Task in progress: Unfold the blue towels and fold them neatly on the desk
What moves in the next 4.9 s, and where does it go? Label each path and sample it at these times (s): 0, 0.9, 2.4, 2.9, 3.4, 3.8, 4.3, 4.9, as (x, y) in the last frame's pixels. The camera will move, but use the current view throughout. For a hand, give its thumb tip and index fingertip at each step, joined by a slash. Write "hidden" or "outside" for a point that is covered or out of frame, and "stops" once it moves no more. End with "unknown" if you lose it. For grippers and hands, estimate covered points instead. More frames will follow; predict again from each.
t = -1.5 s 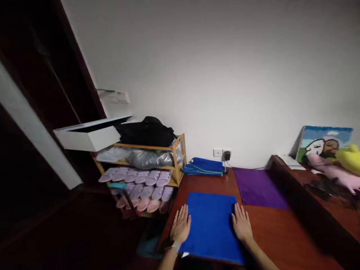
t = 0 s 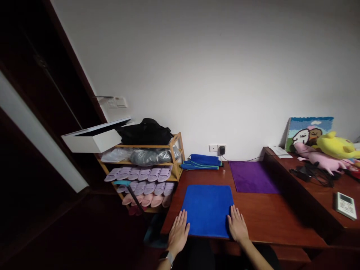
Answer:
left hand: (188, 223)/(187, 210) (219, 208)/(217, 198) (214, 199)/(212, 190) (195, 196)/(191, 188) (199, 193)/(195, 185) (224, 193)/(223, 185) (196, 190)/(194, 183) (192, 188)/(190, 183)
right hand: (228, 215)/(231, 206) (227, 211)/(230, 202) (225, 201)/(228, 193) (226, 195)/(228, 188) unknown

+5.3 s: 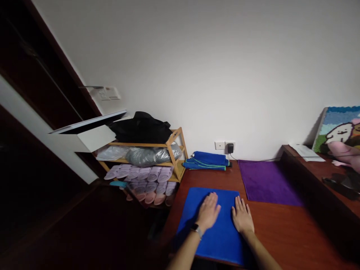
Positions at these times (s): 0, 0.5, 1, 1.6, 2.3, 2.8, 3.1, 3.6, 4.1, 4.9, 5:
left hand: (217, 207)/(217, 195) (188, 220)/(185, 206) (186, 220)/(184, 208) (215, 233)/(213, 216) (188, 229)/(185, 213) (231, 216)/(230, 203) (212, 212)/(210, 200) (196, 208)/(192, 196) (196, 208)/(192, 196) (201, 195)/(198, 187) (197, 195)/(193, 187)
right hand: (233, 208)/(237, 198) (233, 208)/(237, 198) (236, 238)/(239, 223) (235, 239)/(239, 223) (233, 214)/(237, 204) (233, 215)/(235, 204) (232, 214)/(235, 204) (230, 207)/(234, 198) (231, 201)/(234, 192) (231, 200)/(235, 192) unknown

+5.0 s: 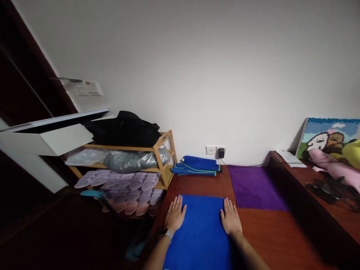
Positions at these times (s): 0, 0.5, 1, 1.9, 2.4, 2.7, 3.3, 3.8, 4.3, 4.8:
left hand: (185, 204)/(182, 195) (186, 204)/(181, 195) (228, 237)/(228, 220) (178, 232)/(174, 218) (226, 260)/(226, 239) (182, 249)/(181, 230) (171, 252)/(171, 232) (225, 232)/(225, 215) (183, 218)/(180, 205) (183, 219)/(181, 205)

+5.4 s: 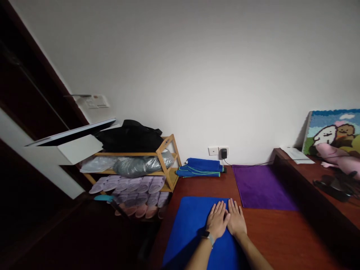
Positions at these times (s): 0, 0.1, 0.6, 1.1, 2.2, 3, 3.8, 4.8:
left hand: (228, 215)/(227, 202) (221, 213)/(220, 201) (186, 207)/(185, 197) (227, 209)/(226, 198) (189, 205)/(186, 196) (198, 224)/(195, 211) (188, 227)/(184, 213) (186, 238)/(182, 222)
right hand: (226, 212)/(227, 202) (226, 211)/(229, 201) (226, 209)/(229, 200) (227, 212)/(228, 200) (225, 216)/(229, 206) (225, 217)/(229, 206) (226, 239)/(231, 224) (227, 239)/(232, 224)

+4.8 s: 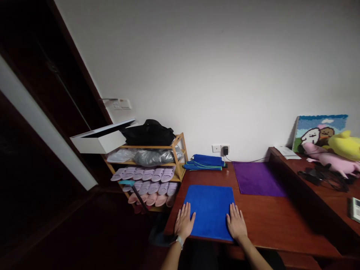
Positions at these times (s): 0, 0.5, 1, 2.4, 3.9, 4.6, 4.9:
left hand: (195, 213)/(190, 202) (202, 210)/(199, 199) (212, 219)/(211, 206) (226, 207)/(226, 197) (226, 197)/(226, 188) (194, 191)/(192, 184) (222, 193)/(222, 185)
right hand: (227, 214)/(231, 204) (228, 222)/(231, 211) (227, 222)/(231, 211) (227, 207)/(228, 198) (225, 196)/(226, 189) stops

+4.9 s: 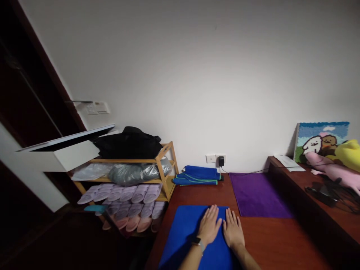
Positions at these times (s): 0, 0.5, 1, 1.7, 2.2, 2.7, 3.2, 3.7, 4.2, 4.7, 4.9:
blue towel with white tag: (200, 240) (200, 240) (200, 240) (200, 240) (200, 240) (200, 240) outside outside (261, 196) (252, 189) (252, 193)
left hand: (219, 221)/(219, 208) (195, 214)/(191, 205) (213, 246)/(213, 229) (162, 261)/(160, 244) unknown
right hand: (224, 223)/(226, 212) (224, 221)/(227, 211) (227, 237)/(229, 224) (228, 246)/(228, 230) outside outside outside outside (303, 171)/(297, 170) (290, 200)/(284, 197) (289, 206)/(285, 204)

